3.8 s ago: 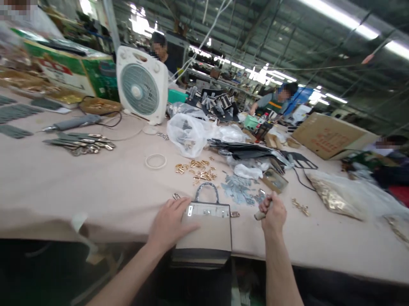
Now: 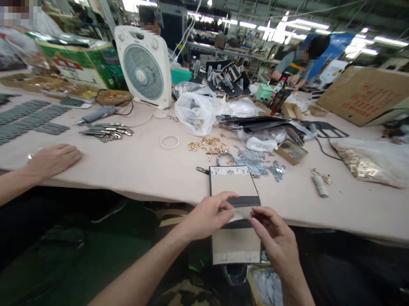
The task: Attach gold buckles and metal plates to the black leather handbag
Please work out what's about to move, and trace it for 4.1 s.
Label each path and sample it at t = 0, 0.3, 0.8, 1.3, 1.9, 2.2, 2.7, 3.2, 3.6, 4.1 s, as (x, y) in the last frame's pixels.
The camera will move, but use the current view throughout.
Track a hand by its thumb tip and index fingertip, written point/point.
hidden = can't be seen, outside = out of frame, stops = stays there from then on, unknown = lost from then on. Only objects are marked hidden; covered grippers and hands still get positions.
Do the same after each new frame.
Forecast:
strip of pale tape: (240, 213) (245, 217) (245, 220) (239, 221) (236, 202) (236, 202) (236, 202) (237, 199) (233, 200) (229, 201)
left hand: (235, 215)/(240, 201) (243, 220)/(252, 202) (246, 219)/(250, 224) (243, 217)/(243, 222) (237, 198)/(238, 202) (235, 198)/(237, 202) (235, 198)/(237, 202) (237, 197)/(240, 198) (235, 201)/(237, 182) (230, 205)/(239, 185)
right hand: (253, 221)/(253, 211) (251, 224)/(247, 216) (250, 222)/(246, 222) (247, 218)/(245, 222) (251, 168)/(250, 171) (244, 165)/(247, 172) (243, 167)/(243, 172) (239, 171)/(240, 163) (243, 164)/(243, 163) (236, 202)/(229, 196)

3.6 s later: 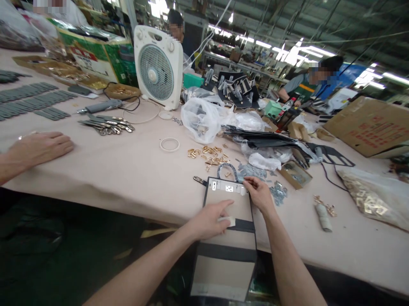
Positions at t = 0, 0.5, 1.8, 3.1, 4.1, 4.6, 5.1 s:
strip of pale tape: (228, 222) (222, 224) (221, 221) (220, 222) (221, 223) (220, 225) (218, 221)
left hand: (230, 225)/(235, 202) (224, 228)/(237, 206) (228, 217)/(228, 222) (231, 220)/(233, 224) (223, 226)/(232, 203) (226, 221)/(226, 227) (222, 217)/(223, 220)
right hand: (244, 182)/(244, 181) (231, 226)/(224, 218) (250, 213)/(247, 213) (226, 188)/(226, 175) (227, 220)/(221, 217) (228, 220)/(226, 223) (240, 199)/(238, 198)

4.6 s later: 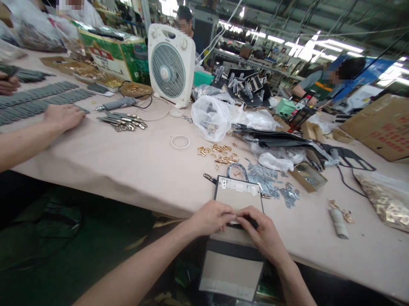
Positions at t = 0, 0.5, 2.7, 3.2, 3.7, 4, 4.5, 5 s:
black handbag panel with beige lining and gold buckles: (235, 235) (235, 235) hidden (235, 239) (236, 238) (237, 239) (279, 242) outside
strip of pale tape: (233, 221) (230, 218) (88, 189) (98, 189) (110, 188) (117, 188) hidden hidden
left hand: (237, 218)/(237, 225) (232, 214)/(233, 218) (101, 181)/(111, 178) (113, 171)/(111, 163) unknown
right hand: (239, 218)/(236, 220) (252, 197)/(250, 197) unknown

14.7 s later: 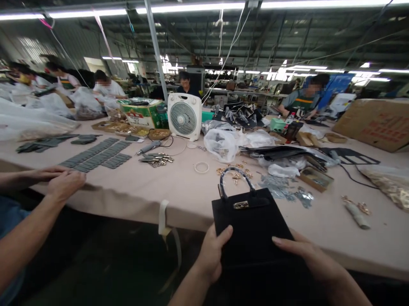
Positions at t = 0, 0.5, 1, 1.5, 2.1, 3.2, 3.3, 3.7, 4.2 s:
black handbag panel with gold clasp: (254, 247) (258, 242) (248, 227) (244, 219) (245, 218) (244, 220) (245, 222) (241, 225) (241, 233)
small gold buckle: hidden hidden hidden hidden hidden (239, 179) (241, 181) (243, 191) (241, 198)
left hand: (229, 224)/(232, 215) (235, 216)/(234, 212) (227, 205)/(220, 191) (226, 198)/(226, 193) (227, 196)/(228, 193) (222, 193)/(224, 186) (223, 193)/(223, 185) (223, 193)/(224, 186) (232, 205)/(221, 197)
right hand: (275, 234)/(261, 224) (288, 264)/(280, 260) (281, 241)/(280, 237) (258, 197)/(257, 195) (271, 189)/(270, 184) (237, 181)/(236, 181) (241, 182)/(239, 182) (246, 192)/(243, 190) (241, 199)/(239, 198)

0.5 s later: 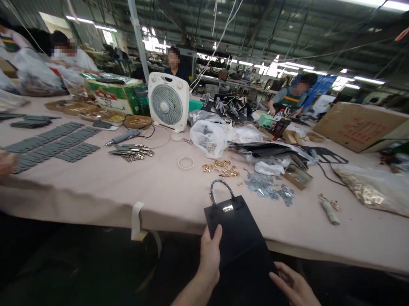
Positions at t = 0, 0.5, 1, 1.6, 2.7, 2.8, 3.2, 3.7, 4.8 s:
black handbag panel with gold clasp: (242, 251) (233, 235) (229, 225) (230, 223) (228, 225) (229, 228) (225, 233) (225, 240) (227, 237)
small gold buckle: hidden hidden hidden hidden (226, 178) (228, 181) (229, 193) (227, 200) (217, 199)
left hand: (220, 223)/(218, 216) (211, 209)/(204, 194) (211, 201)/(211, 195) (212, 199)/(213, 195) (207, 195)/(209, 186) (207, 195)/(209, 186) (208, 195)/(209, 187) (217, 208)/(205, 199) (202, 191)/(202, 196)
right hand: (271, 274)/(263, 267) (265, 247)/(264, 241) (244, 199)/(244, 196) (258, 190)/(257, 185) (224, 180)/(223, 180) (228, 182)/(225, 181) (232, 195)/(230, 191) (226, 203)/(224, 201) (218, 202)/(219, 200)

